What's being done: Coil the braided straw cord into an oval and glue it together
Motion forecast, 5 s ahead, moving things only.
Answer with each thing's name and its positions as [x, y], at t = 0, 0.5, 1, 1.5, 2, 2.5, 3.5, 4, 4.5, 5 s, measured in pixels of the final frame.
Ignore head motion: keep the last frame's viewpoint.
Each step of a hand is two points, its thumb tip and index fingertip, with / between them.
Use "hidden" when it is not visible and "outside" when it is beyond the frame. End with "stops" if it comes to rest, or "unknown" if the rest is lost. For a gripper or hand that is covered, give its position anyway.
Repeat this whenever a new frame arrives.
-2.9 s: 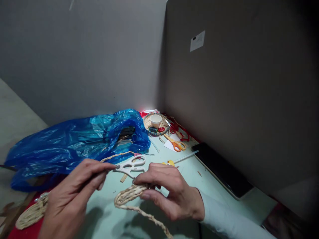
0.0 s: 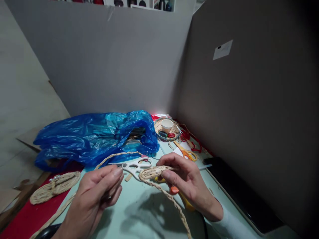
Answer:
braided straw cord with oval coil: [154, 173] [156, 164] [154, 166] [183, 143] [178, 149] [179, 146] [148, 190] [146, 188] [144, 193] [144, 193]
left hand: [120, 168]/[112, 191] [136, 188]/[135, 189] [115, 194]/[107, 215] [138, 211]/[140, 215] unknown
right hand: [160, 172]/[158, 171] [164, 163]/[163, 163] [163, 165]/[162, 165] [191, 146]/[186, 144] [190, 151]/[184, 148] [189, 150]/[183, 147] [156, 193]/[154, 188] [153, 186]/[152, 187] [152, 193]/[151, 192] [150, 193]/[149, 192]

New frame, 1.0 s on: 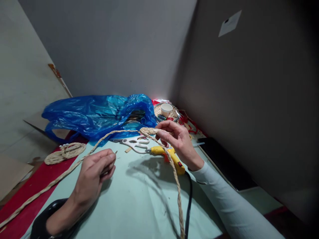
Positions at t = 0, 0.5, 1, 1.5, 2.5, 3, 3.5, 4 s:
braided straw cord with oval coil: [150, 131] [177, 112] [172, 116] [173, 115] [144, 149] [142, 150] [141, 154] [141, 154]
left hand: [116, 153]/[110, 167] [136, 169]/[137, 172] outside outside [132, 160]/[128, 171] [131, 158]/[127, 174] [129, 156]/[124, 173] [130, 160]/[128, 171]
right hand: [158, 130]/[157, 132] [184, 113]/[180, 114] [182, 116]/[178, 117] [181, 116]/[178, 117] [150, 151]/[149, 149] [148, 148]/[148, 150] [147, 154]/[147, 154] [146, 154]/[145, 155]

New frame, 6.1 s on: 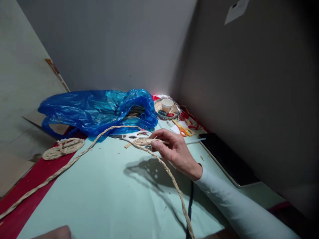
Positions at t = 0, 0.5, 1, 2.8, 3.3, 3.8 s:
braided straw cord with oval coil: [144, 142] [138, 153] [130, 160] [126, 178] [125, 179] [124, 178]
right hand: [150, 142]/[150, 142] [146, 152]/[146, 152] [140, 153]/[138, 153] [144, 149]/[150, 163] [138, 169]/[141, 174] [173, 157]/[180, 158]

